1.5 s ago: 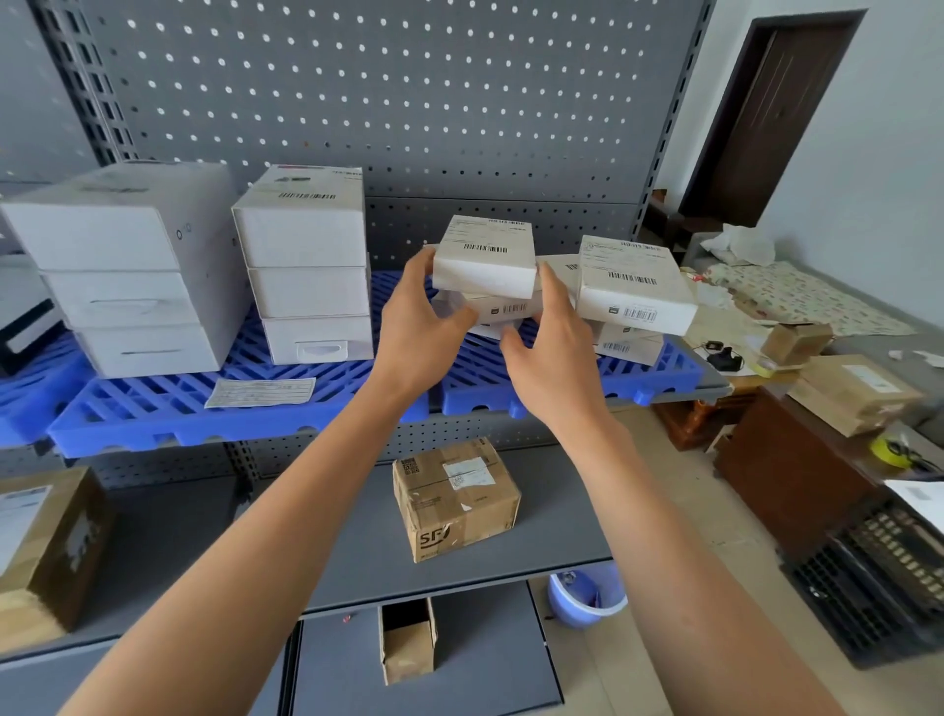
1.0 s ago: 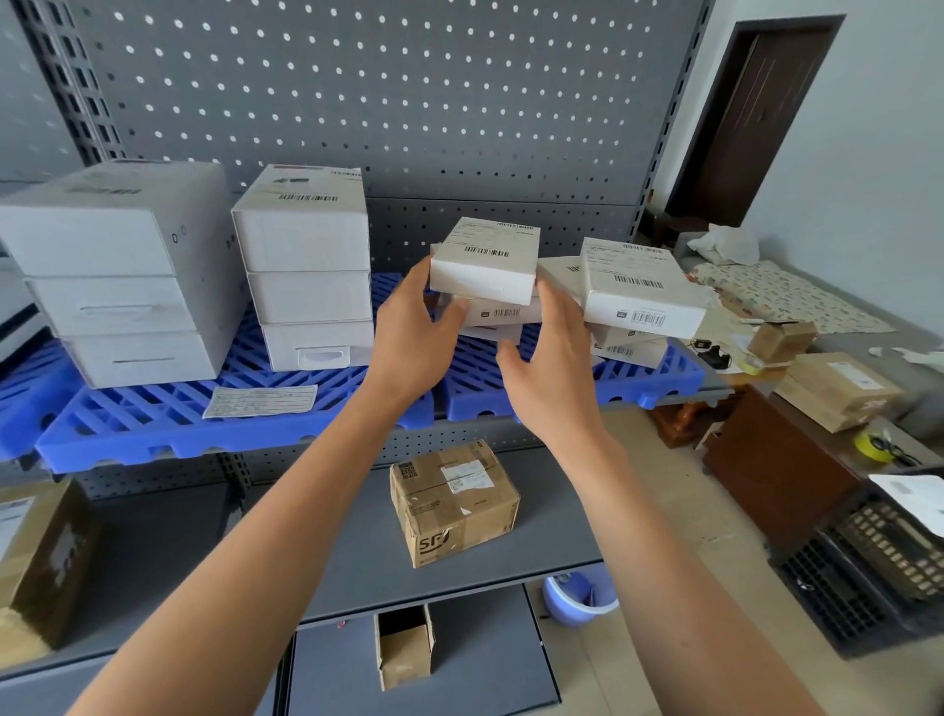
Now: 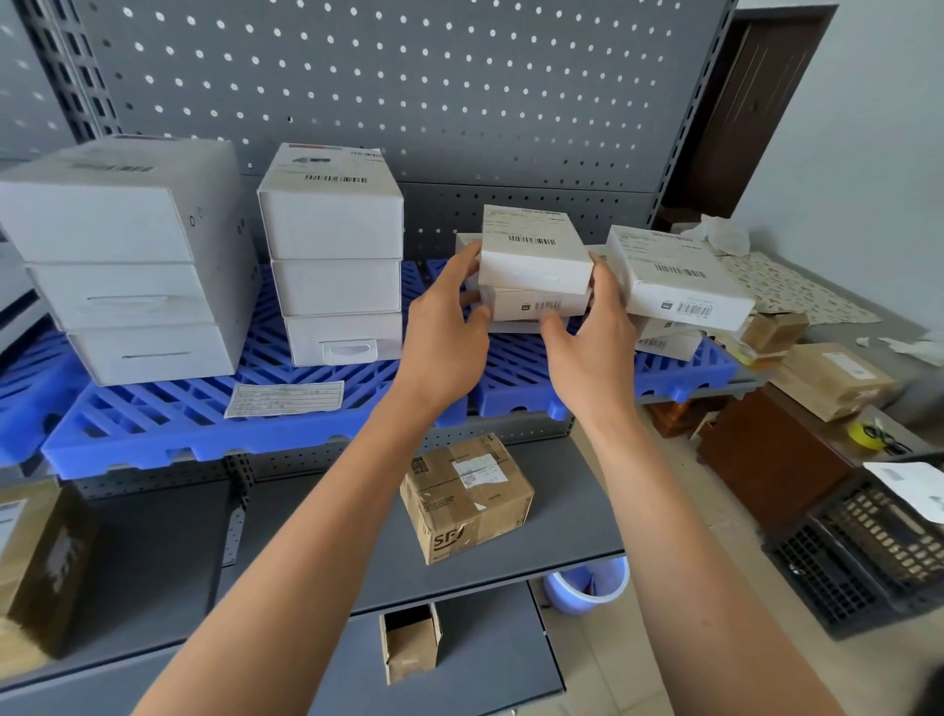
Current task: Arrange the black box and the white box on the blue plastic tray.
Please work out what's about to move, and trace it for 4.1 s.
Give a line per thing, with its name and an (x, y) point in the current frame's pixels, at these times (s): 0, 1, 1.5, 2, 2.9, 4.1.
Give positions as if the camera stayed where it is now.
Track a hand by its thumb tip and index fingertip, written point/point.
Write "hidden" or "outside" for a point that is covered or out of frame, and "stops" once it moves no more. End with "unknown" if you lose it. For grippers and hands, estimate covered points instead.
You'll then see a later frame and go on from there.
small white box with barcode on top: (533, 247) (519, 241) stops
small white box with front barcode: (534, 301) (518, 294) (514, 305) (518, 305) stops
left hand: (479, 310)/(485, 240) (485, 315)/(474, 241) (478, 317)/(466, 256) (483, 321)/(469, 259) (483, 303)/(475, 254) (481, 306)/(485, 250)
right hand: (555, 311)/(592, 251) (532, 302)/(565, 247) (547, 306)/(561, 251) (562, 319)/(568, 254) (557, 291)/(549, 271) (573, 289)/(553, 275)

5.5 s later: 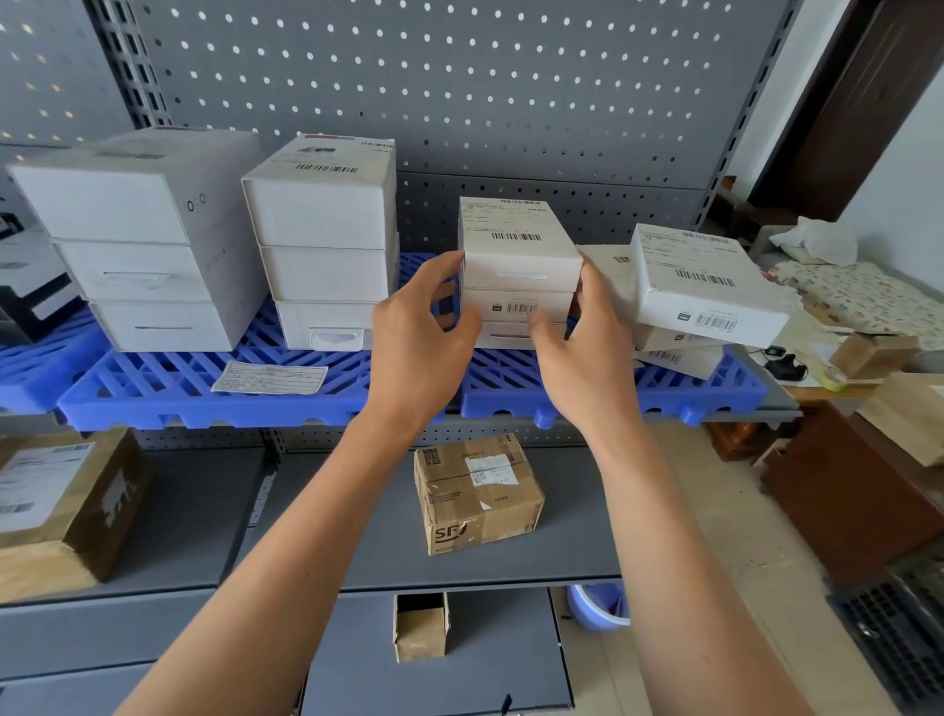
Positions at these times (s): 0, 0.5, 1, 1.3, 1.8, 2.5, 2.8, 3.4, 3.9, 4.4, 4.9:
small white box with top and front barcodes: (706, 283) (706, 283) (706, 283) (706, 283) (706, 283) (706, 283) (730, 262) (716, 265) (714, 267) (705, 266) (713, 265)
small white box with top and front barcodes: (614, 275) (614, 275) (614, 275) (614, 275) (614, 275) (614, 275) (632, 308) (638, 321) (639, 322) (629, 321) (640, 321)
small white box with front barcode: (680, 359) (680, 359) (680, 359) (680, 359) (680, 359) (680, 359) (680, 359) (680, 359) (680, 359) (680, 359) (702, 356)
left hand: (468, 303)/(461, 250) (465, 305)/(453, 246) (548, 331)/(557, 298) (631, 337)/(630, 290) (677, 327)/(665, 267) (664, 314)/(653, 264) (667, 314)/(662, 259) (667, 316)/(668, 251) (679, 318)/(689, 248) (680, 320)/(668, 245) (689, 326)/(695, 246)
right hand: (543, 315)/(564, 257) (545, 312)/(581, 255) (645, 337)/(666, 286) (733, 338)/(731, 304) (760, 323)/(755, 293) (764, 312)/(796, 281) (775, 306)/(798, 266) (771, 302)/(784, 272) (765, 311)/(775, 272) (750, 321)/(767, 278) (715, 350)/(745, 298)

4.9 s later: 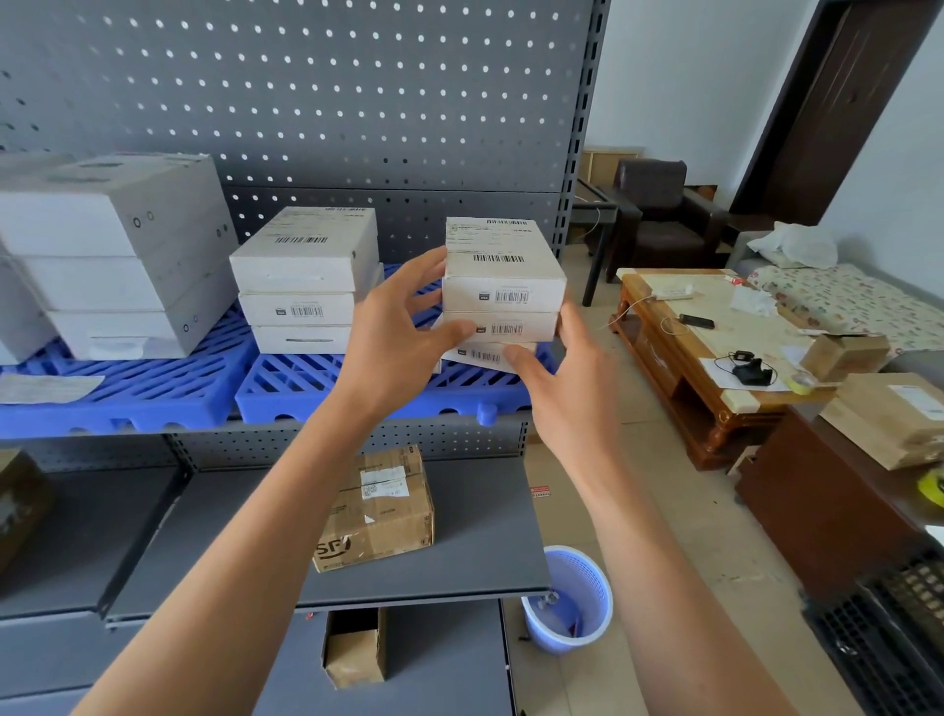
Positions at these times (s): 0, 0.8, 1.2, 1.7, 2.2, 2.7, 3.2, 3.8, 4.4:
small white box with top and front barcodes: (503, 263) (508, 260) (511, 260) (517, 259) (517, 259) (513, 258) (511, 258) (477, 255) (463, 252)
small white box with top and front barcodes: (500, 325) (500, 321) (502, 321) (509, 323) (507, 323) (507, 322) (505, 321) (479, 317) (468, 313)
small white box with front barcode: (487, 354) (495, 349) (498, 349) (501, 350) (500, 350) (498, 349) (497, 348) (471, 345) (461, 341)
left hand: (468, 324)/(455, 243) (468, 316)/(453, 243) (471, 315)/(461, 243) (474, 319)/(457, 246) (458, 334)/(471, 263) (455, 312)/(469, 270) (451, 311)/(467, 270) (422, 310)/(438, 269) (408, 301)/(425, 266)
right hand: (511, 348)/(537, 295) (539, 343)/(573, 284) (541, 342)/(561, 286) (544, 332)/(548, 303) (543, 333)/(560, 289) (545, 325)/(563, 279) (527, 337)/(545, 292) (492, 347)/(507, 278) (490, 343)/(487, 282)

